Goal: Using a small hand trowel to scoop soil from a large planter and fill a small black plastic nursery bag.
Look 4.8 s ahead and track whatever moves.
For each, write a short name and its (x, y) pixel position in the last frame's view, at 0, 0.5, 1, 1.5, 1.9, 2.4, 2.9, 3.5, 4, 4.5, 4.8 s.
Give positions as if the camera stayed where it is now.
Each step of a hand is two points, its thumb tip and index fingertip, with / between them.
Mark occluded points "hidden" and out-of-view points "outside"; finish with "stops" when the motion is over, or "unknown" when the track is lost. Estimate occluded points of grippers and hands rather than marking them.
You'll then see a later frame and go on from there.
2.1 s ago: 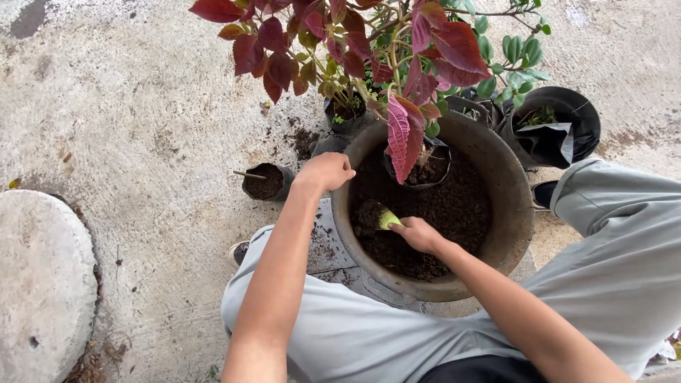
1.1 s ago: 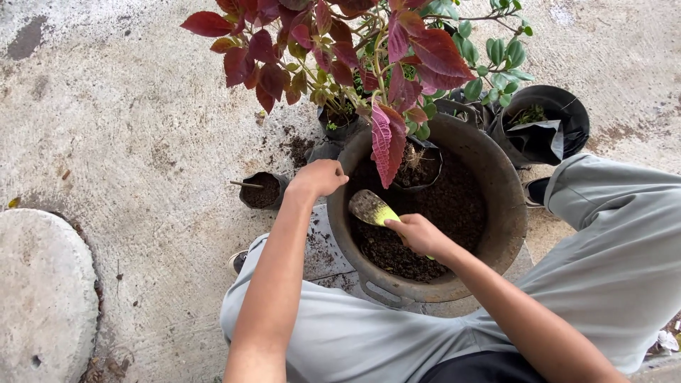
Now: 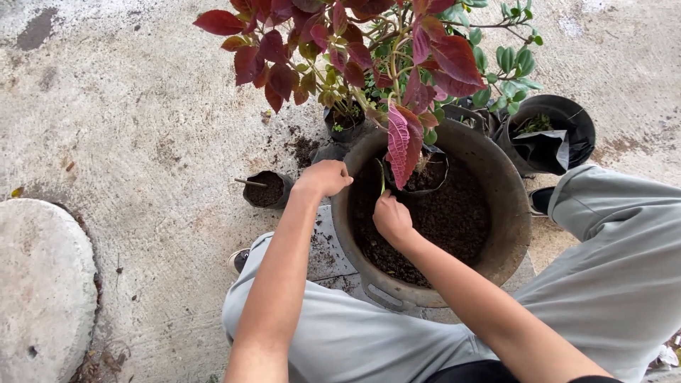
lime-green hand trowel: (383, 185) (385, 209) (379, 199) (379, 209) (396, 206) (384, 211) (380, 207) (383, 202) (386, 222) (400, 206) (394, 207)
right hand: (381, 203)/(389, 197) (391, 214)/(392, 218) (380, 214)/(387, 217) (385, 213)/(385, 225) (405, 225)/(408, 213) (389, 221)/(388, 225) (378, 218)/(382, 221) (382, 214)/(389, 215) (394, 227)/(395, 241) (411, 213)/(413, 228) (408, 213)/(410, 229)

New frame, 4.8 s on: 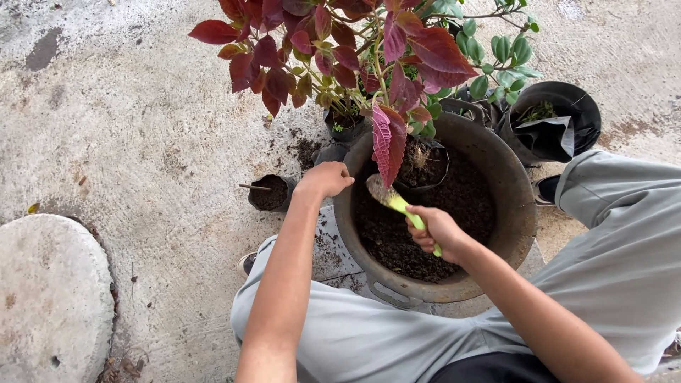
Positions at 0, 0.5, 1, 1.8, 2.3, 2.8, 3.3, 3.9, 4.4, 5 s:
lime-green hand trowel: (396, 202) (454, 211) (433, 221) (400, 219) (430, 221) (466, 176) (464, 169) (480, 206) (447, 220) (415, 222)
right hand: (409, 208)/(412, 223) (453, 225)/(464, 230) (441, 229)/(448, 231) (404, 226)/(412, 231) (436, 226)/(449, 246) (468, 189)/(474, 200) (465, 188)/(470, 186) (486, 215)/(493, 220) (453, 225)/(459, 232) (422, 235)/(431, 236)

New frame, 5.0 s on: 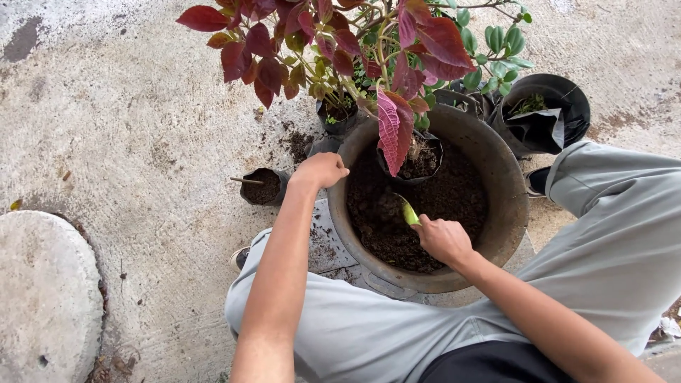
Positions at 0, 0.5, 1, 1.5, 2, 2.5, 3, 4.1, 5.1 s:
lime-green hand trowel: (410, 214) (435, 207) (422, 204) (389, 208) (431, 210) (408, 210) (401, 207) (397, 205) (416, 204)
right hand: (417, 226)/(425, 227) (440, 211)/(441, 227) (423, 215)/(434, 226) (388, 217)/(395, 231) (433, 217)/(443, 228) (410, 218)/(417, 232) (404, 219)/(415, 228) (400, 221)/(409, 219) (421, 221)/(425, 226)

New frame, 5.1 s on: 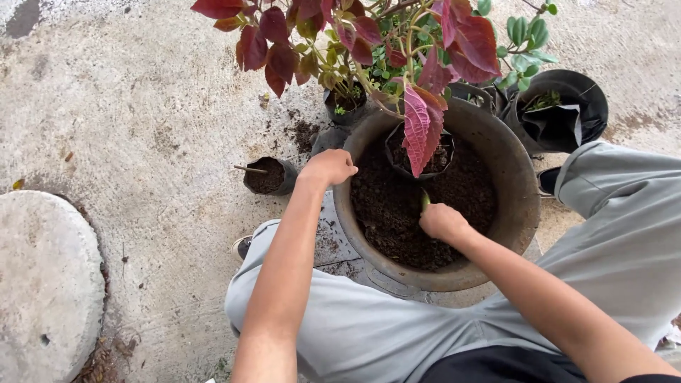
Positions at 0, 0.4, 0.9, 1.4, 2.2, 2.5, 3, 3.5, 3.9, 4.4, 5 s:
lime-green hand trowel: (426, 200) (419, 209) (440, 209) (417, 205) (412, 216) (413, 212) (429, 208) (434, 197) (421, 184) (456, 205) (454, 172)
left hand: (352, 166)/(348, 169) (352, 168)/(347, 170) (354, 165)/(350, 168) (353, 160)/(350, 170) (354, 162)/(352, 162) (353, 159)/(352, 161) (353, 160)/(352, 163) (374, 158)/(375, 156) (368, 153)/(372, 151) (379, 155)/(378, 148) (433, 146)/(428, 136)
right hand: (429, 218)/(434, 223) (422, 204)/(426, 210) (453, 229)/(452, 225) (413, 213)/(423, 227) (413, 223)/(426, 234) (417, 220)/(430, 235) (439, 214)/(456, 230) (444, 204)/(452, 219) (423, 181)/(428, 195) (464, 218)/(470, 228) (456, 182)/(476, 188)

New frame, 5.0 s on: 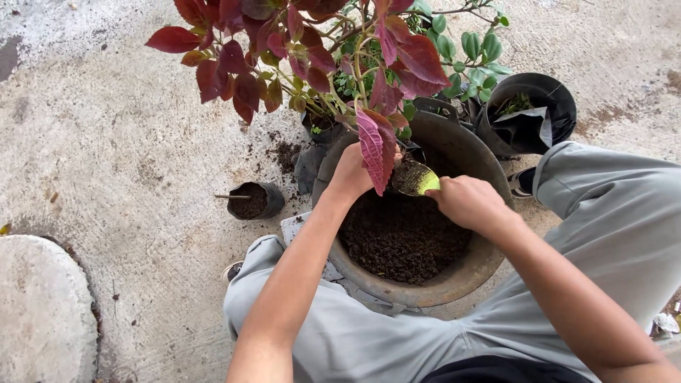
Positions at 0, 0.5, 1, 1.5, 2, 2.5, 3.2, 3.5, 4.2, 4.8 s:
lime-green hand trowel: (427, 183) (428, 175) (453, 163) (425, 134) (417, 133) (436, 173) (420, 134) (416, 133) (418, 153) (411, 168)
black nursery bag with soil and root stub: (402, 168) (401, 169) (402, 171) (395, 169) (394, 174) (404, 210) (392, 176) (388, 176) (394, 183) (396, 201)
left hand: (401, 161)/(396, 150) (404, 158)/(396, 153) (390, 171)/(378, 164) (370, 175)/(362, 190) (361, 183)/(364, 185) (370, 215)/(371, 218) (365, 166)/(357, 175) (366, 166)/(359, 174) (372, 169)/(369, 177) (369, 192)/(370, 200)
right hand: (429, 193)/(450, 197) (432, 180)/(451, 189) (460, 183)/(481, 188) (420, 161)/(433, 163) (423, 161)/(430, 158) (428, 204)/(436, 201) (422, 170)/(427, 166) (418, 167)/(423, 163) (422, 177)/(429, 176) (424, 195)/(424, 192)

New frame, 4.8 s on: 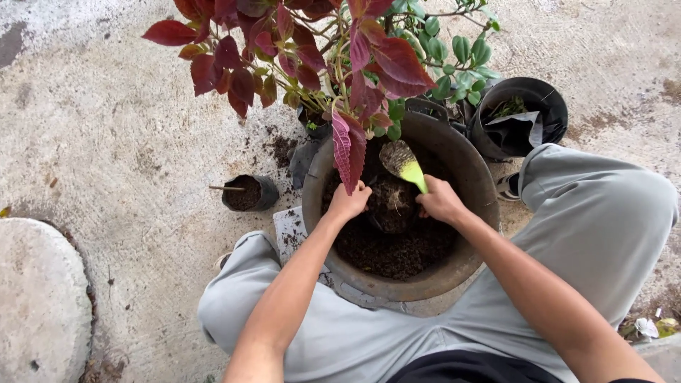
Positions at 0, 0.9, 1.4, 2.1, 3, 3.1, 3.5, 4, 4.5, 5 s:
lime-green hand trowel: (410, 170) (434, 177) (430, 171) (408, 154) (408, 179) (408, 168) (413, 175) (421, 166) (415, 178) (418, 190)
black nursery bag with soil and root stub: (393, 202) (392, 205) (396, 199) (394, 205) (390, 213) (388, 207) (383, 196) (381, 194) stops
left hand: (366, 192)/(367, 200) (391, 236)/(359, 207) (407, 227)/(365, 195) (394, 237)/(365, 203) (397, 242)/(354, 190) (395, 237)/(350, 181) (401, 237)/(350, 199) (399, 225)/(351, 194) (402, 218)/(349, 193) (402, 218)/(348, 192)
right hand: (420, 198)/(420, 195) (437, 195)/(451, 197) (436, 189)/(444, 179) (423, 172)/(430, 163) (423, 185)/(433, 188) (421, 173)/(433, 176) (423, 181)/(435, 192) (425, 186)/(438, 186) (423, 187)/(435, 187) (427, 195)/(439, 193)

